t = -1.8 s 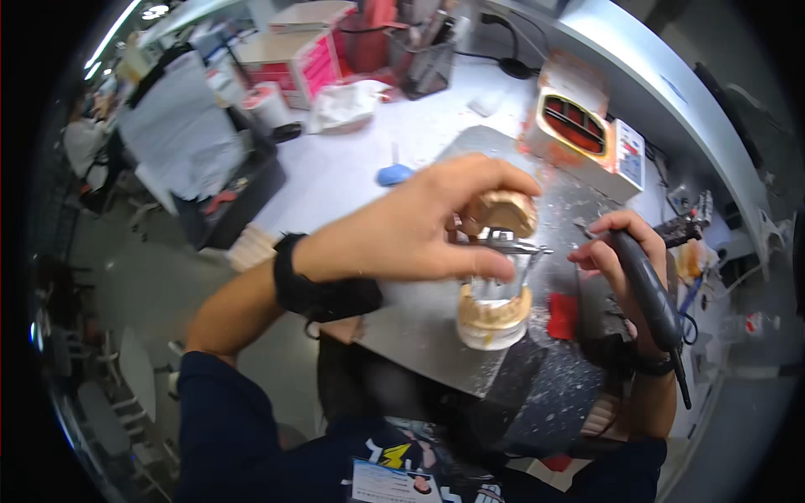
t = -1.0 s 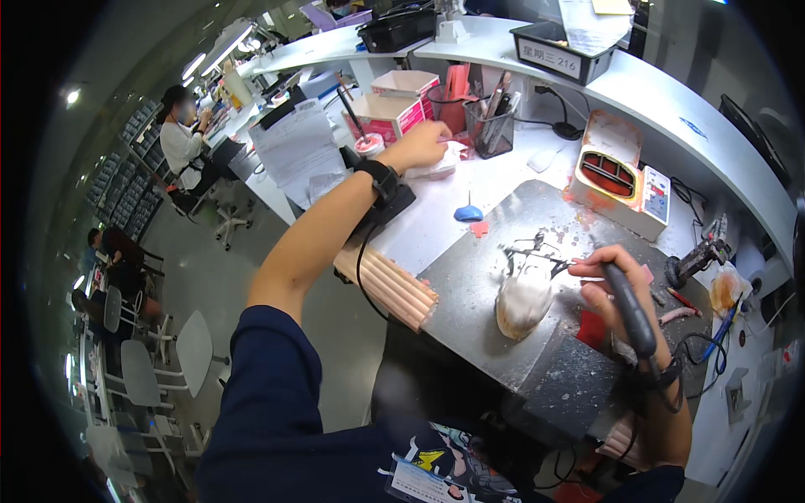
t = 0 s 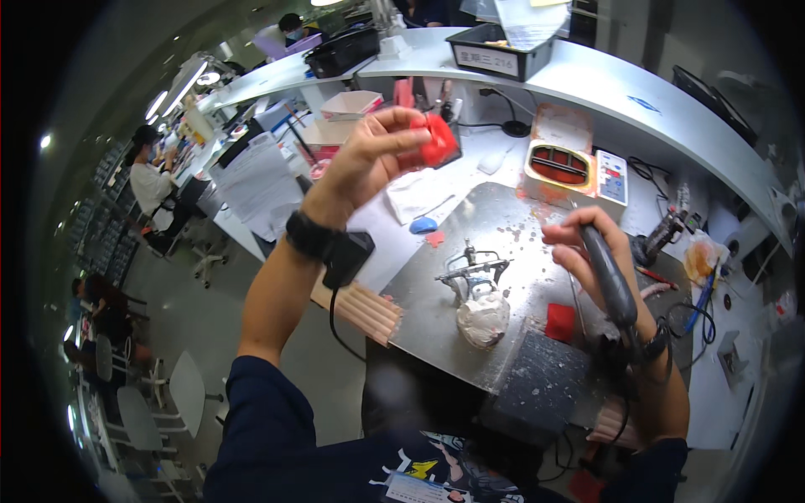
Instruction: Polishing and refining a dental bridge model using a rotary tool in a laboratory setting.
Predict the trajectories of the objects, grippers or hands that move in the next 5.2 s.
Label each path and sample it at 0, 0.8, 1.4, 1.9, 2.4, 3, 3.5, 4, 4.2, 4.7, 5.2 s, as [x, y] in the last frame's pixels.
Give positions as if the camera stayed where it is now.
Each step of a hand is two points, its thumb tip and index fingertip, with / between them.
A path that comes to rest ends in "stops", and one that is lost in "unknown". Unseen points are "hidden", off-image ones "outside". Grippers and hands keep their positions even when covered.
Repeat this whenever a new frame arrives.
metal articulator with dental casts: [479, 299] [479, 299] [475, 267] [455, 256] [441, 243] [363, 437] [455, 487] [448, 500] outside [392, 502] outside
dark gray rotary handpiece: [606, 273] [616, 257] [598, 267] [749, 400] [732, 356] [739, 364] stops
red articulating paper square: [435, 140] [554, 260] [547, 277] [547, 277] [547, 277] [547, 277] hidden hidden hidden hidden hidden
left hand: [423, 139]/[430, 121] [464, 349]/[513, 293] [458, 216]/[464, 184] [458, 193]/[455, 183] [451, 204]/[442, 173] [357, 375]/[374, 339] [478, 464]/[478, 449] [469, 495]/[472, 470] outside/[477, 482] [403, 488]/[401, 467] [391, 493]/[390, 476]
right hand: [553, 250]/[561, 226] [572, 257]/[574, 229] [569, 256]/[579, 244] [762, 377]/[761, 364] [736, 326]/[732, 337] [589, 491]/[594, 488] [594, 448]/[599, 442] [580, 486]/[584, 489] outside outside outside

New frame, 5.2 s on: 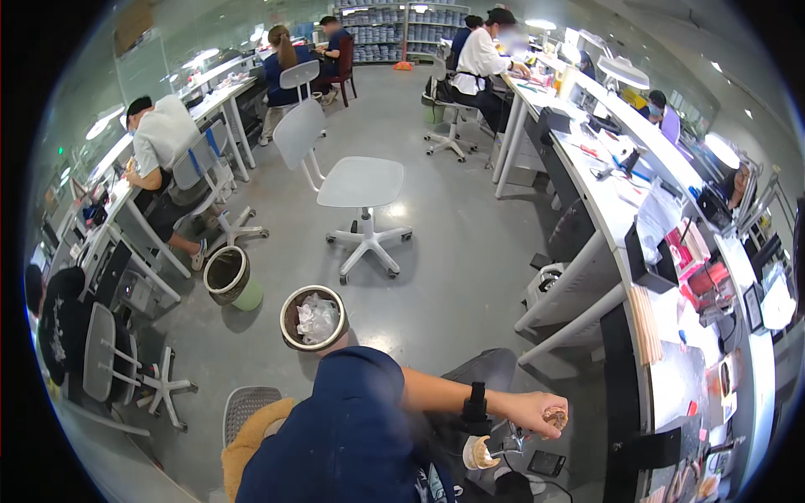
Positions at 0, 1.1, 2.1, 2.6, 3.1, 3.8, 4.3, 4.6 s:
metal articulator with dental casts: [512, 439] [506, 449] [493, 412] [491, 412] [495, 415] [499, 423] [497, 450] [553, 433]
left hand: [555, 437]/[559, 425] [543, 449]/[549, 443] [539, 406]/[542, 399] [540, 405]/[541, 397] [540, 408]/[541, 401] [532, 417]/[536, 409] [530, 456]/[536, 445] [572, 442]/[584, 432]

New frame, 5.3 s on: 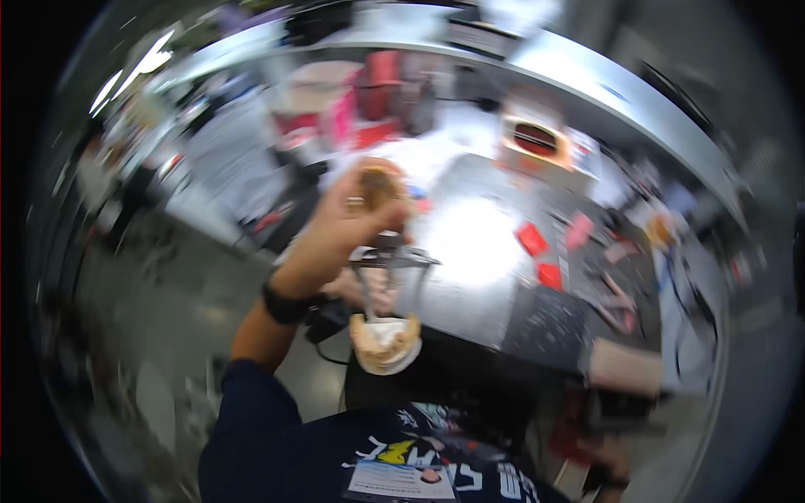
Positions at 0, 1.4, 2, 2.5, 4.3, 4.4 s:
metal articulator with dental casts: [386, 270] [482, 214] [493, 213] [520, 226] [474, 249] [474, 249]
dark gray rotary handpiece: hidden [659, 234] [582, 275] [574, 245] [552, 208] [548, 208]
left hand: [404, 206]/[400, 182] [467, 148]/[482, 143] [472, 171]/[472, 149] [505, 259]/[535, 218] [490, 223]/[493, 201] [490, 223]/[493, 201]
right hand: [578, 442]/[580, 440] [618, 210]/[614, 199] [557, 279]/[556, 260] [544, 240]/[542, 216] [507, 199]/[514, 183] [506, 201]/[513, 185]

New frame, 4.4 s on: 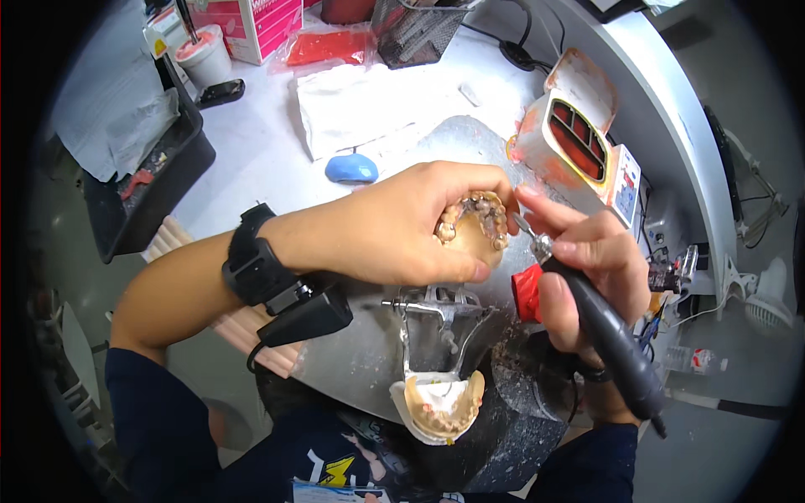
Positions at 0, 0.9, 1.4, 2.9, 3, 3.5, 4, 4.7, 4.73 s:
metal articulator with dental casts: [447, 314] [446, 316] [448, 314] [508, 342] [510, 343] [479, 310] [475, 301] [510, 316] [497, 312]
dark gray rotary handpiece: [605, 334] [571, 346] [585, 344] [586, 315] [608, 310] [566, 318] [545, 317] [595, 320] [599, 315]
red articulating paper square: [527, 293] [527, 293] [527, 293] [527, 293] [533, 277] [512, 308] [495, 318] [548, 282] [545, 280]
red articulating paper square: hidden hidden hidden [551, 300] [566, 289] [556, 317] stops
left hand: [487, 282]/[502, 234] [486, 273]/[504, 225] [483, 274]/[500, 227] [535, 337]/[557, 187] [534, 361]/[539, 203] [451, 364]/[505, 312] [431, 363]/[500, 332] [543, 255]/[539, 197] [529, 208]/[533, 196]
right hand: [536, 269]/[561, 248] [507, 282]/[534, 270] [521, 282]/[540, 267] [552, 288]/[568, 266] [559, 284]/[579, 261] [507, 323]/[529, 272] [491, 328]/[504, 283] [539, 318]/[552, 274] [548, 308]/[562, 264]

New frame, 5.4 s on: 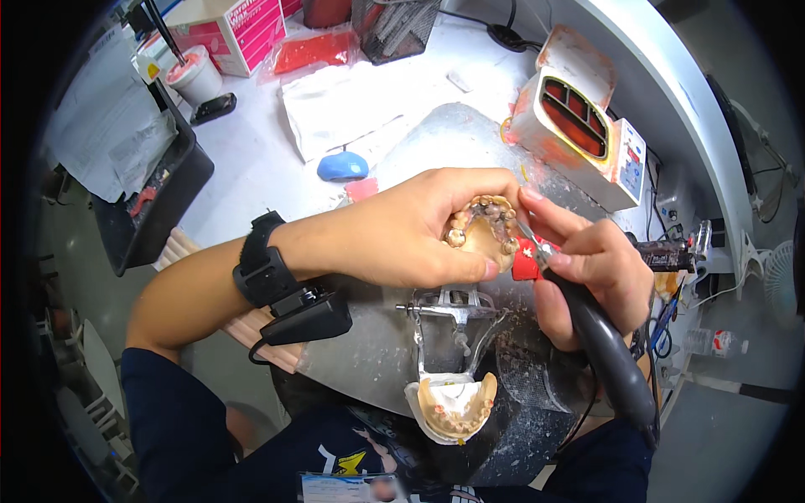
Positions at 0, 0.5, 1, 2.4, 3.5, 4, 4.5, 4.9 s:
metal articulator with dental casts: [459, 314] [457, 319] [458, 319] [458, 319] [454, 314] [484, 272] [490, 291] [461, 290]
dark gray rotary handpiece: [601, 340] [605, 347] [611, 346] [603, 342] [597, 283] [559, 248] [600, 280] [561, 306]
red articulating paper square: [526, 259] [526, 259] [526, 259] [526, 259] [526, 259] [520, 251] [530, 262] [479, 331]
left hand: [501, 278]/[514, 237] [499, 274]/[517, 233] [500, 274]/[515, 233] [494, 279]/[512, 234] [493, 262]/[498, 227] [520, 226]/[516, 181] [507, 290]/[505, 159] [427, 351]/[491, 312]
right hand: [536, 277]/[557, 259] [532, 280]/[556, 268] [527, 274]/[550, 266] [527, 268]/[548, 255] [556, 250]/[572, 228] [542, 220]/[554, 201] [553, 250]/[584, 222] [502, 313]/[526, 268]

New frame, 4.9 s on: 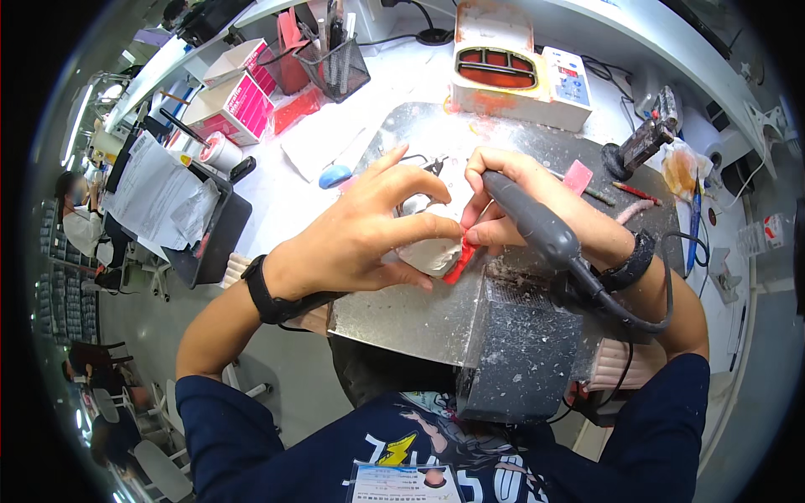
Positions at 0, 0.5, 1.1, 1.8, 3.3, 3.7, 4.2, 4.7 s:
dark gray rotary handpiece: [528, 218] [531, 223] [554, 216] [532, 190] [532, 190] [538, 189] [547, 178] [540, 180]
red articulating paper square: [460, 260] [464, 269] [478, 255] [504, 226] stops
left hand: [421, 289]/[453, 234] [425, 295]/[466, 244] [402, 212]/[449, 153] [449, 186]/[458, 161] stops
right hand: [473, 238]/[480, 196] [479, 244]/[481, 201] [496, 225]/[499, 184] [467, 172]/[467, 146] [464, 175]/[470, 161] [461, 170]/[471, 162] stops

